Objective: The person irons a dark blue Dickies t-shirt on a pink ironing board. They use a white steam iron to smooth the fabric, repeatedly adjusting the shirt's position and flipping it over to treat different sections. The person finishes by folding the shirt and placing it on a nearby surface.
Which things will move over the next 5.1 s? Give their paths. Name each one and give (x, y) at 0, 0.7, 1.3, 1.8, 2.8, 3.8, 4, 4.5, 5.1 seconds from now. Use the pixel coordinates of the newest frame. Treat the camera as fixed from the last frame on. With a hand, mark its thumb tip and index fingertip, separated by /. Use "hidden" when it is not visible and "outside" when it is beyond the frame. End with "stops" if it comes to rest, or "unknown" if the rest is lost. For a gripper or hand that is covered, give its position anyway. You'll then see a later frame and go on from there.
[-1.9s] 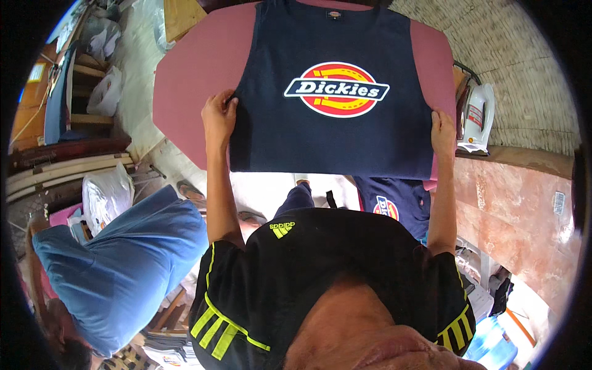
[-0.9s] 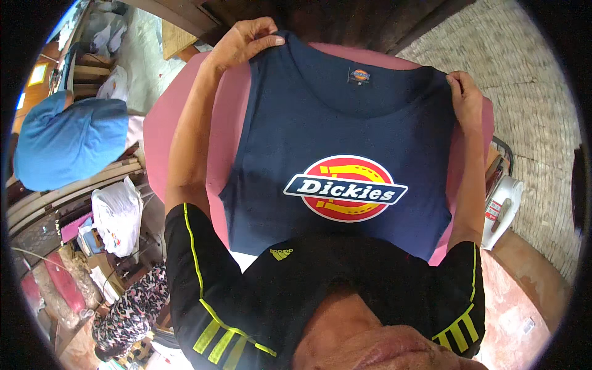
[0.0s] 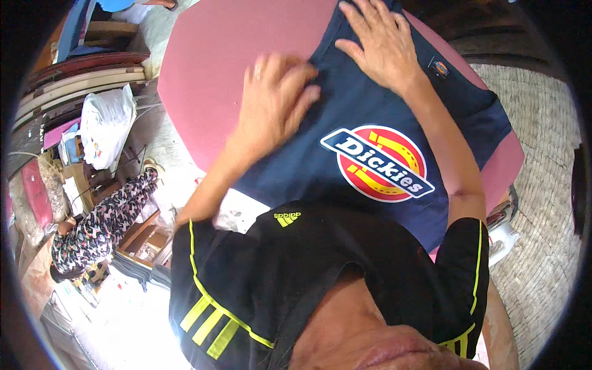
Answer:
dark blue Dickies tank top: (379, 148) (379, 157) (381, 155) (366, 184) (371, 161) (370, 172) (370, 162) (367, 168) (374, 155)
left hand: (317, 89)/(311, 61) (251, 108)/(249, 96) (252, 133)/(243, 131) (253, 154)/(244, 148) (431, 158)/(451, 138) (336, 158)/(343, 141) (245, 135)/(233, 126) (268, 128)/(266, 117) (382, 71)/(379, 32)
right hand: (348, 37)/(349, 9) (435, 232)/(447, 234) (435, 232)/(435, 234) (425, 249)/(429, 250) (477, 133)/(480, 121) (432, 189)/(444, 177) (352, 96)/(351, 74) (349, 36)/(363, 5) (442, 145)/(467, 131)

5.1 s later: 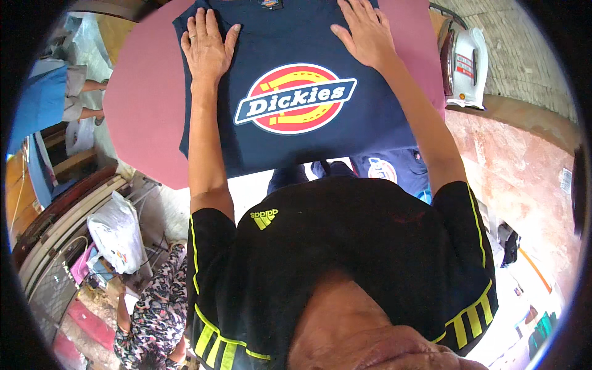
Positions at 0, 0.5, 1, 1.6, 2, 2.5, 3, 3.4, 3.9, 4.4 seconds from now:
white steam iron: (467, 68) (467, 68) (467, 68) (467, 68) (467, 68) (467, 68) (467, 68) (458, 66) (428, 113) (394, 70)
left hand: (240, 25)/(214, 8) (309, 74)/(310, 46) (296, 56)/(279, 28) (375, 27)/(369, 3) (378, 18)/outside (381, 30)/outside (377, 21)/outside (378, 24)/outside (379, 21)/outside outside
right hand: (337, 28)/(344, 1) (340, 30)/(348, 1) (311, 35)/(308, 5) (368, 47)/(373, 23) (390, 115)/(402, 90) (389, 117)/(403, 91) (471, 81)/(487, 71) (468, 43)/(469, 47) (434, 101)/(449, 86) (390, 45)/(412, 50)

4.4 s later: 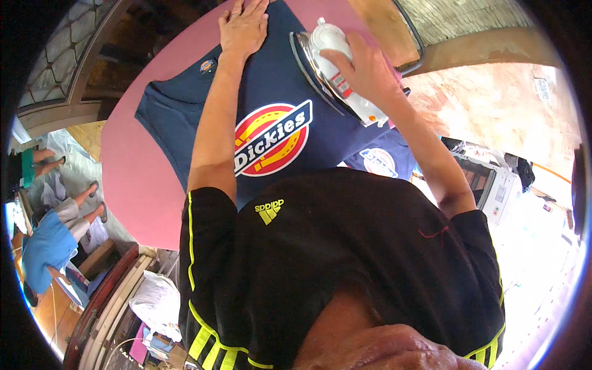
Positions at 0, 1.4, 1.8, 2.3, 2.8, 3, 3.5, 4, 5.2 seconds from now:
dark blue Dickies tank top: (266, 120) (263, 124) (262, 127) (260, 131) (261, 135) (259, 137) (255, 134) (243, 139) (242, 151)
white steam iron: (339, 74) (321, 49) (287, 31) (269, 60) (235, 95) (225, 102) (212, 89) (188, 85) (182, 82)
left hand: (263, 17)/(264, 0) (238, 14)/(242, 15) (180, 61)/(167, 53) (144, 88)/(142, 91) (144, 88)/(141, 92) (144, 89)/(141, 93) (154, 80)/(151, 82) (142, 100)/(141, 99) (177, 184)/(173, 194)
right hand: (323, 55)/(345, 47) (302, 32)/(299, 7) (254, 18)/(257, 5) (266, 63)/(262, 41) (216, 106)/(211, 79) (212, 110)/(205, 83) (178, 90)/(185, 66) (142, 74)/(161, 55) (134, 109)/(143, 88)

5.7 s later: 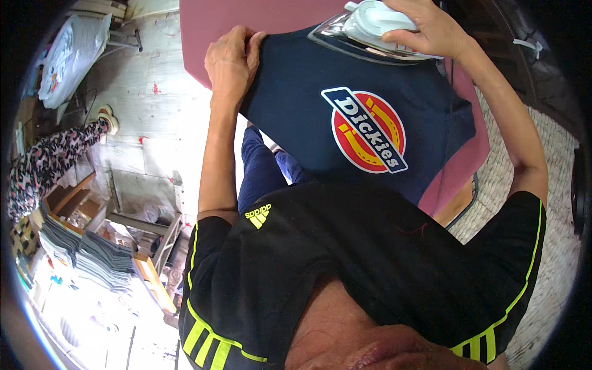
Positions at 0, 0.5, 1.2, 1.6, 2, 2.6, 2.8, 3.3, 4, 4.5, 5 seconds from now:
dark blue Dickies tank top: (365, 120) (348, 125) (354, 125) (350, 155) (360, 131) (364, 124) (366, 121) (361, 124) (373, 121) stops
white steam iron: (379, 33) (304, 41) (235, 90) (311, 65) (415, 235) (295, 141) (297, 148) (301, 153) (361, 224) (380, 221) (372, 225)
left hand: (264, 33)/(249, 39) (234, 69)/(225, 63) (199, 103)/(201, 92) (207, 63)/(207, 59) (273, 47)/(268, 33) (273, 56)/(262, 45) (272, 57)/(260, 47) (270, 57)/(259, 48) (323, 125)/(334, 83) (349, 145)/(369, 119) (416, 193)/(423, 190)
right hand: (392, 39)/(398, 17) (311, 52)/(320, 18) (225, 109)/(231, 70) (294, 68)/(328, 38) (424, 232)/(445, 219) (263, 147)/(301, 141) (267, 159)/(306, 156) (270, 162)/(308, 156) (355, 235)/(372, 238) (379, 225)/(387, 231) (375, 232)/(378, 240)

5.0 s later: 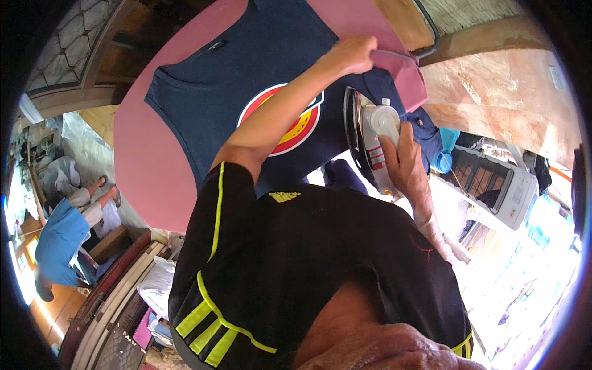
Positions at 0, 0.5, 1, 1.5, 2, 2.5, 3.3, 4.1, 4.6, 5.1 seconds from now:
dark blue Dickies tank top: (264, 102) (264, 102) (264, 102) (264, 102) (267, 110) (262, 110) (265, 112) (258, 121) (264, 125) (264, 130)
white steam iron: (375, 139) (351, 65) (315, 12) (292, 13) (249, 28) (225, 47) (200, 74) (183, 83) (190, 124) (198, 184)
left hand: (374, 59)/(374, 47) (286, 15)/(286, 3) (267, 25)/(256, 9) (174, 70)/(161, 69) (173, 65)/(164, 68) (162, 73)/(162, 71) (151, 93)/(149, 95) (151, 133)/(148, 141) (198, 184)/(199, 192) (223, 209)/(212, 217)
right hand: (382, 138)/(396, 135) (349, 52)/(363, 40) outside (274, 2)/outside (228, 24)/(229, 11) (209, 46)/(207, 31) (147, 67)/(165, 46) (137, 95)/(146, 73) (193, 120)/(174, 114) (196, 191)/(177, 181)

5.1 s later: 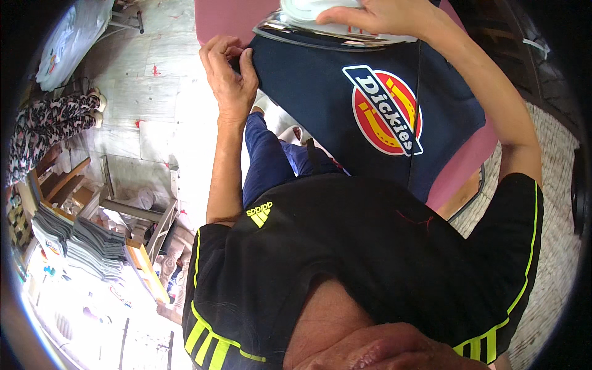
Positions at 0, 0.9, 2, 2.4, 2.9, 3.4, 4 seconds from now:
dark blue Dickies tank top: (382, 104) (396, 104) (396, 104) (396, 104) (396, 104) (396, 104) (403, 105)
white steam iron: (331, 24) (489, 203) (443, 66) (435, 58) (474, 193) (460, 145) (458, 152)
left hand: (246, 52)/(236, 38) (375, 246)/(400, 240) (400, 3)/outside (398, 4)/(419, 1) (423, 37)/(443, 35) (445, 99)/(461, 90) (473, 85)/(475, 85)
right hand: (322, 20)/outside (515, 191)/(510, 189) (438, 69)/(455, 64) (429, 59)/(448, 54) (495, 180)/(498, 174) (482, 133)/(486, 139) (476, 136)/(481, 143)

